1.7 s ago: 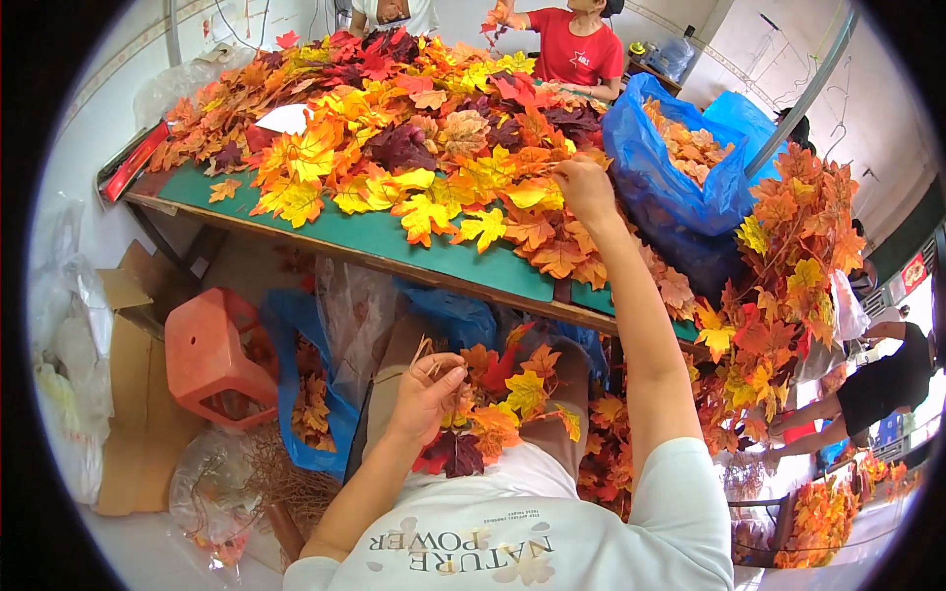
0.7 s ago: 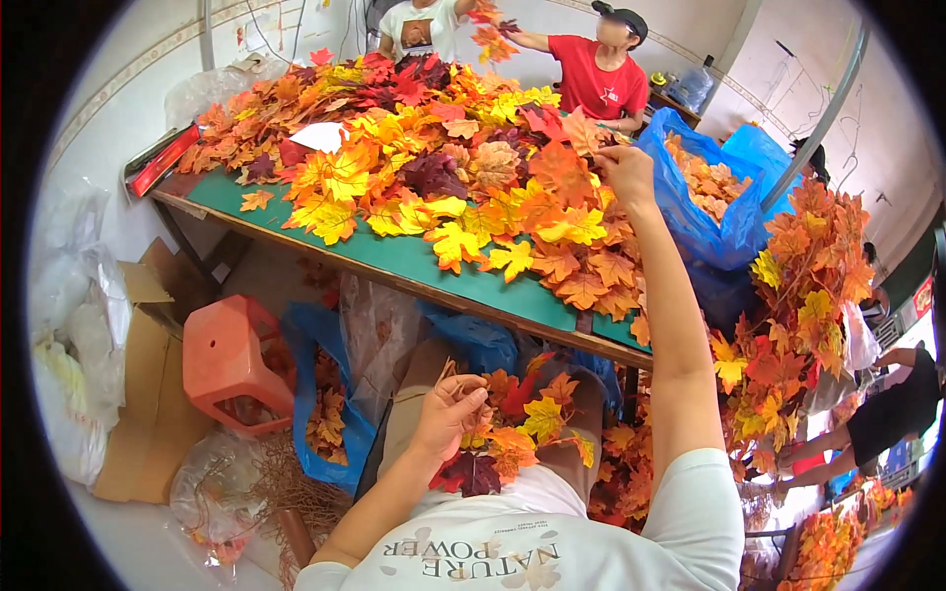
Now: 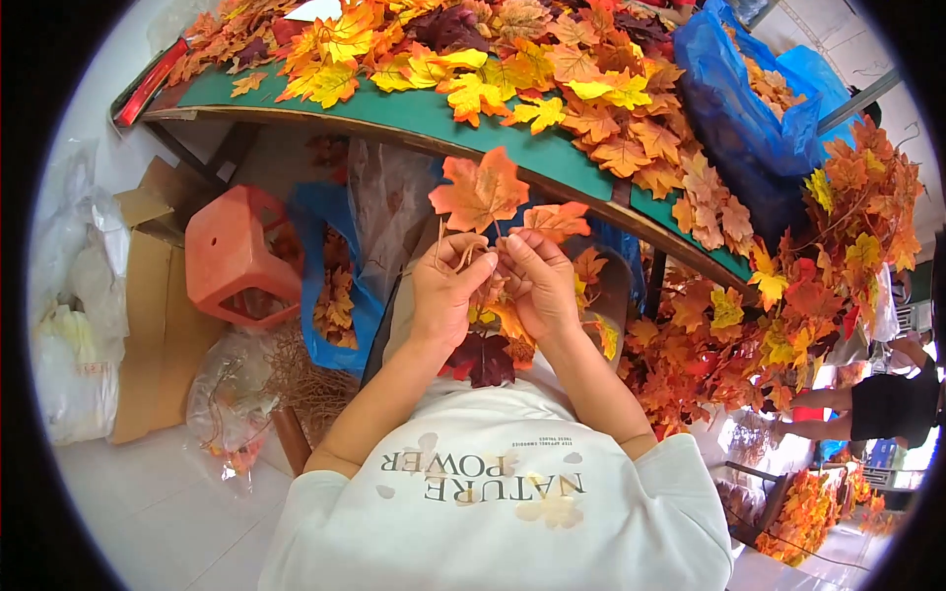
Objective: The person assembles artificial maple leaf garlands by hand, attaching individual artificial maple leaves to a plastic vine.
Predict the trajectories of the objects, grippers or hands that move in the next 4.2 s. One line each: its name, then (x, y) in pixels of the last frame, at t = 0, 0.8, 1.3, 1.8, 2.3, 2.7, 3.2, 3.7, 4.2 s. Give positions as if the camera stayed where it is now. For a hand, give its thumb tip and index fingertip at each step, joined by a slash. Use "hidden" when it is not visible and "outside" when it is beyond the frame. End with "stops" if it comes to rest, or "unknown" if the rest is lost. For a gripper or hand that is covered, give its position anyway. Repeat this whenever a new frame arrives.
maple leaf garland on plastic vine: (514, 313) (513, 319) (523, 307) (544, 309) (545, 279) (519, 280) (509, 288) (510, 282) (518, 282)
orange two-leaf maple sprig: (506, 201) (504, 213) (534, 230) (497, 279) (491, 307) (476, 319) (461, 297) (483, 306) (491, 304)
yellow two-leaf maple sprig: (469, 83) (469, 83) (469, 83) (469, 83) (469, 83) (469, 83) (469, 83) (467, 89) (497, 55)
left hand: (489, 254)/(484, 240) (491, 259)/(485, 247) (499, 254)/(498, 240) (459, 257)/(466, 243) (468, 277)/(472, 262) (426, 283)/(430, 275) (427, 238)/(435, 235) (458, 245)/(466, 243) (456, 239)/(465, 234)
right hand: (517, 238)/(518, 231) (509, 252)/(513, 247) (513, 262)/(516, 247) (512, 284)/(517, 260) (501, 321)/(492, 302) (471, 325)/(457, 306) (501, 174)/(487, 155) (483, 78)/(487, 72) (512, 31)/(528, 33)

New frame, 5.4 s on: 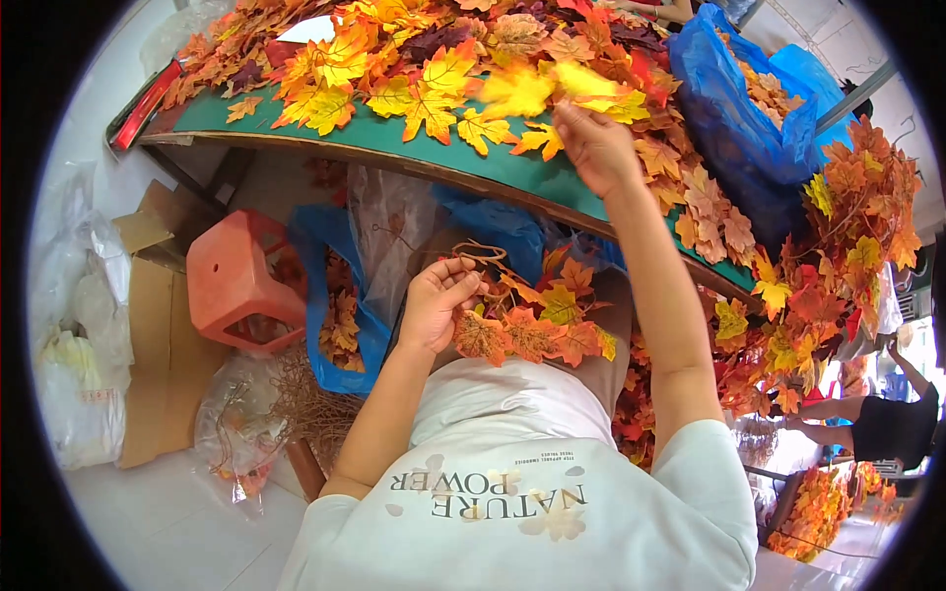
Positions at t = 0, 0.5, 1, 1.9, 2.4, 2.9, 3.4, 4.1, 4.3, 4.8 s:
maple leaf garland on plastic vine: (532, 307) (522, 310) (523, 314) (526, 317) (524, 320) (524, 320) (524, 319) (528, 326) stops
orange two-leaf maple sprig: (507, 337) (517, 335) (518, 343) (510, 346) (511, 348) (511, 349) (511, 348) (507, 357) (501, 365) (499, 364)
yellow two-leaf maple sprig: (547, 89) (508, 233) (506, 225) (509, 230) (510, 227) (511, 230) (512, 230) (517, 258) (508, 264) (518, 264)
left hand: (474, 273)/(472, 263) (476, 268)/(469, 259) (484, 275)/(473, 263) (486, 280)/(476, 265) (489, 280)/(481, 268) (490, 280)/(479, 268) (490, 282)/(481, 268) (486, 282)/(485, 259) (487, 288)/(483, 265) (487, 293)/(477, 251)
right hand: (567, 102)/(565, 101) (506, 254)/(501, 257) (508, 254)/(492, 261) (505, 260)/(491, 261) (507, 261)/(493, 265) (505, 263)/(492, 268) (506, 264)/(496, 270) (497, 278)/(493, 278) (496, 285)/(495, 275) (495, 287)/(491, 280)

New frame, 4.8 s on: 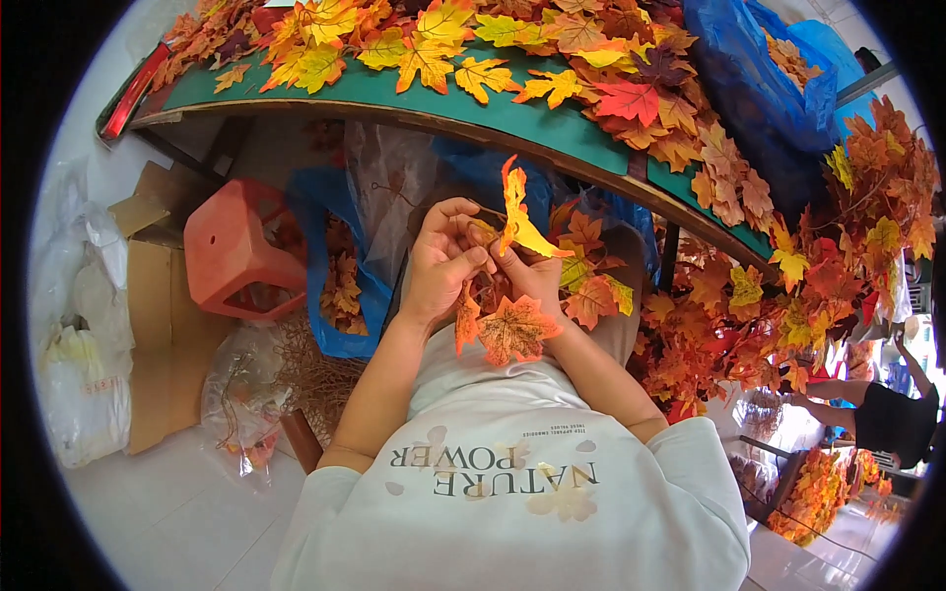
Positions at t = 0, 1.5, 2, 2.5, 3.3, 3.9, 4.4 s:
maple leaf garland on plastic vine: (535, 284) (544, 268) (541, 261) (538, 260) (533, 276) (526, 277) (538, 272)
orange two-leaf maple sprig: (501, 327) (508, 293) (482, 254) (529, 207) (560, 264) (549, 268) (550, 259)
yellow two-leaf maple sprig: (520, 219) (499, 210) (491, 218) (482, 226) (505, 236) stops
left hand: (487, 250)/(475, 205) (464, 217)/(467, 201) (465, 221)/(463, 217) (448, 225)/(440, 191) (495, 241)/(484, 199) stops
right hand: (496, 244)/(492, 236) (500, 244)/(492, 236) (495, 302)/(481, 244) (600, 226)/(591, 210) (677, 81)/(680, 77) (718, 91)/(716, 93) (723, 64)/(722, 64)

